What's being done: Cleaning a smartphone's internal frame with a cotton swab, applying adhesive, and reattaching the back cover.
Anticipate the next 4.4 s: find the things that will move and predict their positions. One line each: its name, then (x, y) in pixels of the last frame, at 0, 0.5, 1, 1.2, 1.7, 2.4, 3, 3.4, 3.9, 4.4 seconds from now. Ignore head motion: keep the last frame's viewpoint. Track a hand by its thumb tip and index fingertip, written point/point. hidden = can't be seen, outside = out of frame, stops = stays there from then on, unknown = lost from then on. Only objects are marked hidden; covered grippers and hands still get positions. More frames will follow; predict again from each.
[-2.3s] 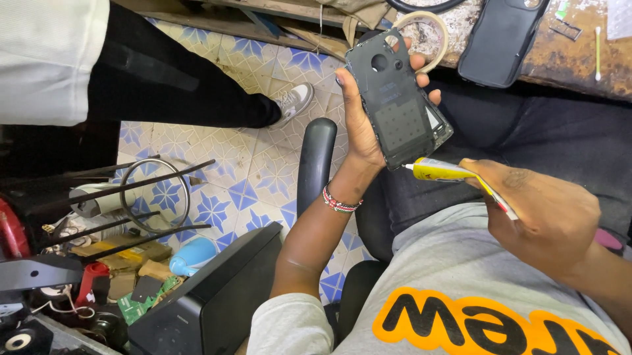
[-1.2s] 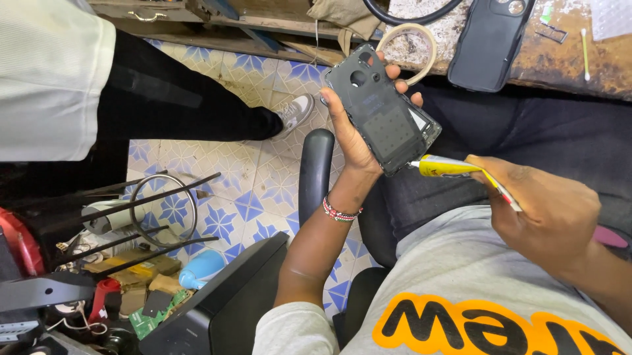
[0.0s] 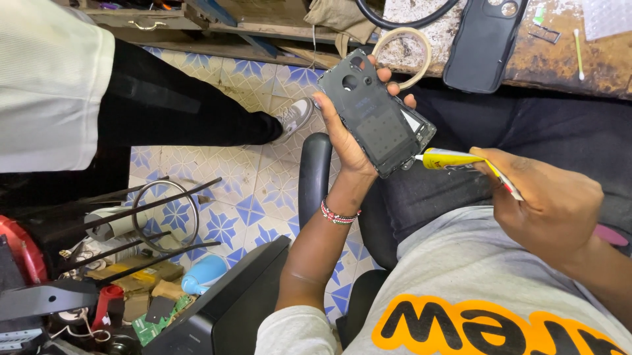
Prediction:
smartphone body: (416, 124) (417, 125) (417, 124) (418, 125) (418, 126) (418, 125) (417, 125) (425, 143) (426, 142) (425, 137)
yellow glue tube: (464, 160) (464, 159) (473, 149) (471, 145) (471, 143) (468, 141) (464, 129) (463, 126) (463, 123) (460, 112)
left hand: (316, 95)/(372, 63) (316, 95)/(372, 63) (318, 93)/(373, 63) (319, 95)/(374, 64) (322, 95)/(381, 62) (325, 96)/(385, 60) (325, 96)/(387, 58) (327, 97)/(391, 58) (329, 95)/(392, 61) (331, 96)/(398, 71)
right hand: (487, 166)/(477, 151) (486, 164)/(477, 150) (494, 156)/(489, 139) (495, 149)/(487, 135) (493, 146)/(487, 133) (492, 143)/(480, 132) (489, 133)/(475, 120) (489, 125)/(477, 115) (488, 125)/(476, 113) (484, 117)/(474, 101)

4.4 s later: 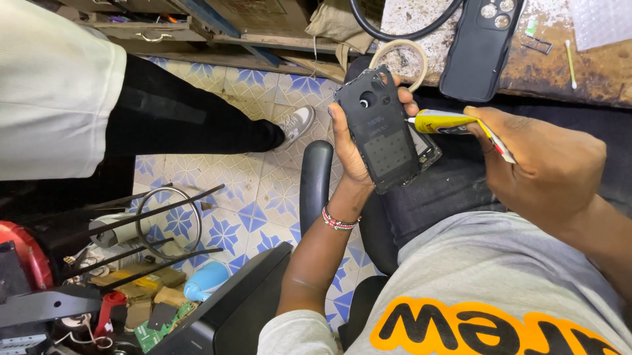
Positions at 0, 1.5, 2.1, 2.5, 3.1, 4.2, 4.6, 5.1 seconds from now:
smartphone back cover: (378, 128) (385, 134) (387, 134) (388, 134) (391, 135) (394, 139) (397, 140) (399, 142)
smartphone body: (423, 146) (428, 150) (428, 150) (429, 150) (430, 152) (432, 156) stops
yellow glue tube: (456, 121) (464, 109) (465, 92) (468, 88) (472, 88) (474, 80) (476, 79) (464, 86)
left hand: (331, 106)/(396, 82) (343, 106)/(408, 85) (342, 107)/(410, 90) (346, 107)/(413, 88) (349, 108)/(412, 89) (355, 112)/(420, 92) (359, 113)/(419, 93) (363, 113)/(428, 97)
right hand: (479, 126)/(470, 111) (487, 109)/(479, 93) (491, 92)/(482, 78) (493, 92)/(485, 72) (497, 90)/(490, 75) (498, 82)/(494, 66) (498, 86)/(497, 65) (488, 87)/(482, 69)

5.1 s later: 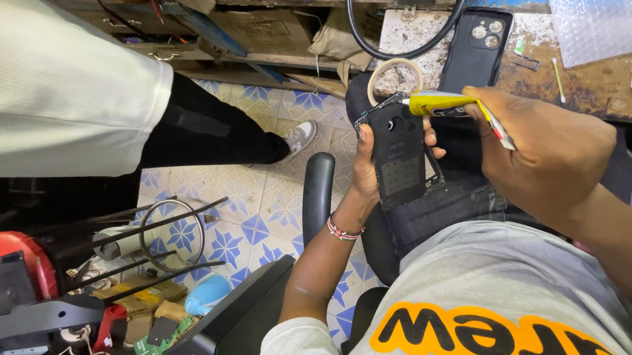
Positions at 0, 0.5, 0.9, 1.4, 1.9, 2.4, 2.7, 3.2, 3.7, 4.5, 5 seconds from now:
smartphone back cover: (397, 154) (401, 156) (403, 156) (402, 156) (402, 157) (395, 153) (393, 150) (392, 149) (413, 169) (439, 188) (420, 168)
smartphone body: (431, 170) (433, 171) (434, 171) (434, 171) (434, 171) (433, 169) (431, 167) (431, 167) (445, 188) (452, 210) (444, 187)
yellow glue tube: (455, 103) (439, 110) (440, 111) (448, 111) (432, 128) (499, 113) (489, 128) (476, 126) (502, 152) (484, 157) (455, 128)
left hand: (362, 128)/(423, 112) (367, 128)/(427, 119) (370, 128)/(428, 120) (369, 129)/(432, 126) (366, 129)/(431, 127) (351, 121)/(420, 117) (353, 119)/(421, 105) (354, 119)/(422, 106) (380, 133)/(479, 131) (435, 151)/(487, 167) (394, 128)/(456, 130)
right hand: (476, 103)/(471, 87) (460, 115)/(453, 100) (464, 119)/(452, 102) (468, 119)/(461, 102) (455, 133)/(441, 116) (516, 109)/(509, 109) (507, 127)/(508, 115) (496, 126)/(491, 114) (503, 146)/(487, 143) (497, 106)/(492, 114) (609, 77)/(621, 68)

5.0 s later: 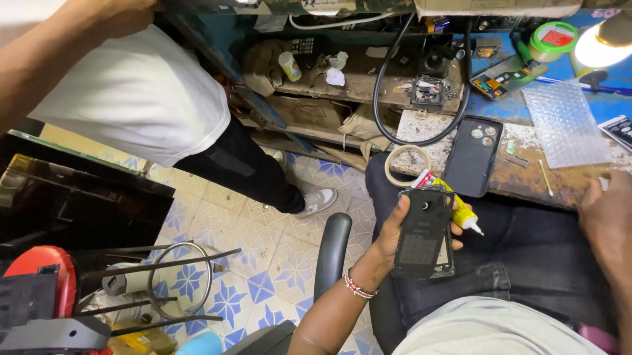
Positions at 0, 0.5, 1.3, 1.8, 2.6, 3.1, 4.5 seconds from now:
smartphone back cover: (424, 234) (417, 231) (412, 224) (412, 223) (426, 232) (428, 233) (405, 214)
smartphone body: (444, 252) (442, 248) (440, 232) (441, 231) (447, 242) (449, 242) (436, 229)
yellow glue tube: (453, 203) (436, 193) (424, 183) (422, 183) (429, 190) (430, 192) (564, 132)
small white glue cap: (603, 183) (611, 198) (495, 206) (484, 206) (473, 210) (477, 210) (580, 166)
left hand: (403, 198)/(454, 206) (390, 199)/(440, 199) (382, 200)/(431, 190) (387, 200)/(432, 189) (407, 208)/(447, 198) (413, 213)/(450, 201) (377, 187)/(421, 178)
right hand: (592, 181)/(602, 176) (602, 198)/(608, 195) (486, 217)/(490, 207) (477, 215)/(479, 207) (471, 212)/(473, 218) (479, 209)/(473, 226) (462, 250)/(422, 269)

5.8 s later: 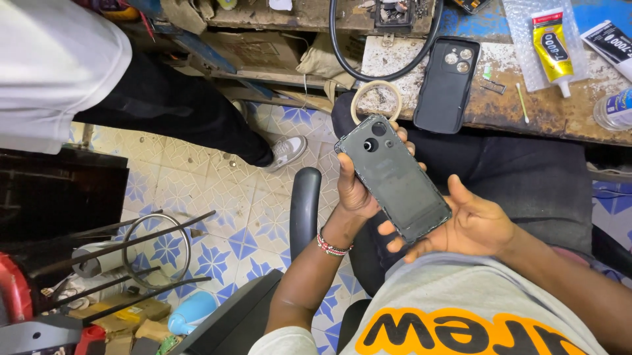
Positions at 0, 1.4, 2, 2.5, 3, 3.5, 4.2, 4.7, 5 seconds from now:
smartphone back cover: (393, 179) (389, 162) (389, 163) (389, 163) (387, 162) (409, 192) (413, 198) (419, 198) (420, 202)
smartphone body: (393, 179) (389, 162) (389, 163) (389, 163) (387, 162) (409, 192) (413, 198) (419, 198) (420, 202)
left hand: (339, 160)/(395, 126) (392, 148)/(388, 120) (395, 152)/(389, 117) (390, 146)/(394, 117) (385, 146)/(394, 117) (417, 170)/(421, 166) (412, 174)/(423, 169) (416, 174)/(433, 174) (424, 177)/(435, 185)
right hand: (452, 177)/(391, 209) (389, 199)/(414, 157) (392, 200)/(417, 158) (390, 202)/(418, 158) (392, 207)/(420, 159) (428, 150)/(428, 138) (431, 157)/(425, 145) (437, 162)/(430, 161) (425, 156)/(419, 165)

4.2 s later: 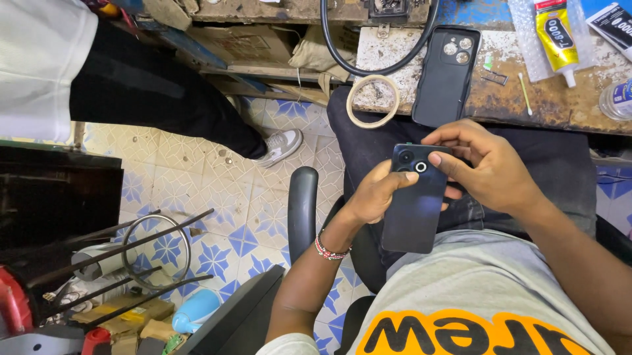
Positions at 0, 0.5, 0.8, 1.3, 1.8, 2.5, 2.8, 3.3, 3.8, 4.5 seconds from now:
smartphone back cover: (416, 198) (423, 199) (423, 204) (415, 210) (417, 213) (415, 201) (419, 205) (437, 182) (381, 137) (391, 133)
smartphone body: (416, 198) (423, 199) (423, 204) (415, 210) (417, 213) (415, 201) (419, 205) (437, 182) (381, 137) (391, 133)
left hand: (414, 174)/(425, 167) (419, 175)/(436, 173) (427, 177)/(438, 185) (409, 173)/(427, 187) (416, 160)/(440, 193) (399, 155)/(423, 180) (411, 156)/(441, 188) (426, 171)/(448, 171) (369, 133)/(393, 116) (394, 160)/(419, 125)
right hand: (434, 156)/(427, 143) (441, 162)/(433, 160) (428, 155)/(422, 164) (443, 168)/(429, 164) (432, 162)/(432, 168) (449, 162)/(426, 151) (431, 161)/(442, 163) (464, 136)/(450, 131) (398, 194)/(379, 204) (417, 165)/(396, 192)

